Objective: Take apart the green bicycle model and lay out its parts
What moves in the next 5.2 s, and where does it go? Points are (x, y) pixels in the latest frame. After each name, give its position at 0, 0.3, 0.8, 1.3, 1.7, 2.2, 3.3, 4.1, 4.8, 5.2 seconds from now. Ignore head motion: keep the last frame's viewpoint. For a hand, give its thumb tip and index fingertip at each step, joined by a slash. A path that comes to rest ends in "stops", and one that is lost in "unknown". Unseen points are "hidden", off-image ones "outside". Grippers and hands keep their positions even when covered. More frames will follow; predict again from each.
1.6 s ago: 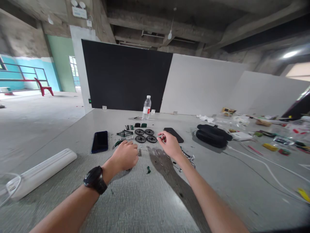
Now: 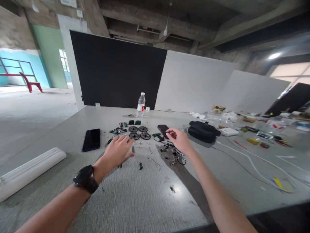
small silver metal rod: hidden hidden hidden hidden hidden (177, 154) (165, 137) (155, 149) (153, 146) (152, 146)
left hand: (133, 152)/(134, 142) (133, 151)/(133, 142) (133, 151)/(133, 143) (145, 175)/(141, 164) (145, 176)/(142, 167) (145, 174)/(142, 166) (145, 172)/(143, 166) stops
right hand: (167, 134)/(166, 134) (162, 141)/(162, 142) (163, 143)/(163, 145) (175, 147)/(176, 148) (175, 151)/(176, 152) (179, 156)/(179, 157) (166, 137)/(164, 137) (156, 148)/(155, 150) (152, 149)/(154, 142) (151, 149)/(153, 142)

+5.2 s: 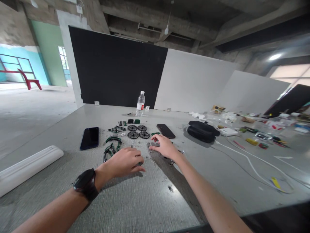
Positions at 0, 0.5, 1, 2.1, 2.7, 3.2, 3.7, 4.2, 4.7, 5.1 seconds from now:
left hand: (145, 170)/(140, 165) (144, 171)/(140, 165) (144, 170)/(140, 165) (142, 162)/(142, 162) stops
right hand: (150, 148)/(152, 141) (149, 148)/(151, 141) (149, 147)/(151, 141) (168, 144)/(169, 142) (168, 149)/(170, 150) (173, 142)/(173, 144) (172, 145)/(173, 148) (172, 144)/(173, 145) (169, 139)/(169, 141) (167, 140)/(167, 141)

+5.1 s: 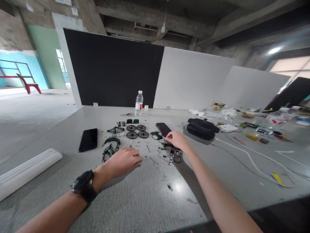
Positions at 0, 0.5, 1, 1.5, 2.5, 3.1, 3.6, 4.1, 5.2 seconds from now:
tiny silver metal pin: hidden (166, 140) (162, 132) (147, 141) (137, 147) (136, 147) (135, 146) stops
left hand: (139, 163)/(140, 162) (140, 163)/(140, 162) (140, 164)/(140, 163) (138, 151)/(137, 147) (133, 142)/(132, 139) (130, 142)/(128, 145) (125, 148)/(123, 151) (126, 150)/(124, 152) (127, 151)/(126, 153)
right hand: (166, 138)/(167, 140) (167, 139)/(168, 142) (164, 135)/(162, 134) (146, 140)/(145, 142) (137, 149)/(138, 152) (137, 148)/(138, 146) (136, 147)/(137, 143) (134, 146)/(135, 141) (135, 145)/(137, 139)

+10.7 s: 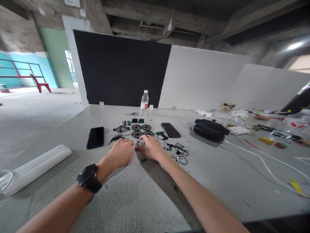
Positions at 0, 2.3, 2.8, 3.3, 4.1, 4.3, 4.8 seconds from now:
right hand: (137, 147)/(140, 141) (140, 143)/(140, 139) (143, 144)/(137, 143) (145, 139)/(141, 138) (174, 139)/(173, 141) (174, 142)/(175, 144) (172, 137)/(170, 139)

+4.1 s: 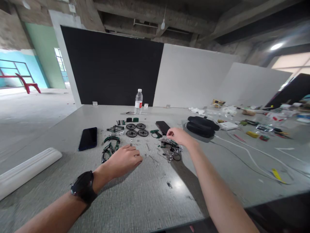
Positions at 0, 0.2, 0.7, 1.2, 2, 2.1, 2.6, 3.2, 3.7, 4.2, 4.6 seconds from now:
thin silver metal strut: hidden (169, 139) (165, 135) (156, 136) (153, 137) (154, 139) (154, 147) (152, 146) (152, 145) (150, 145) (149, 145)
right hand: (168, 137)/(167, 138) (168, 139)/(169, 141) (166, 134)/(164, 136) (153, 132)/(154, 135) (153, 139)/(153, 139) (155, 140)/(154, 141) (159, 149)/(155, 149) (152, 146)/(155, 147) (152, 145)/(156, 147) (149, 145)/(154, 144) (148, 145)/(153, 144)

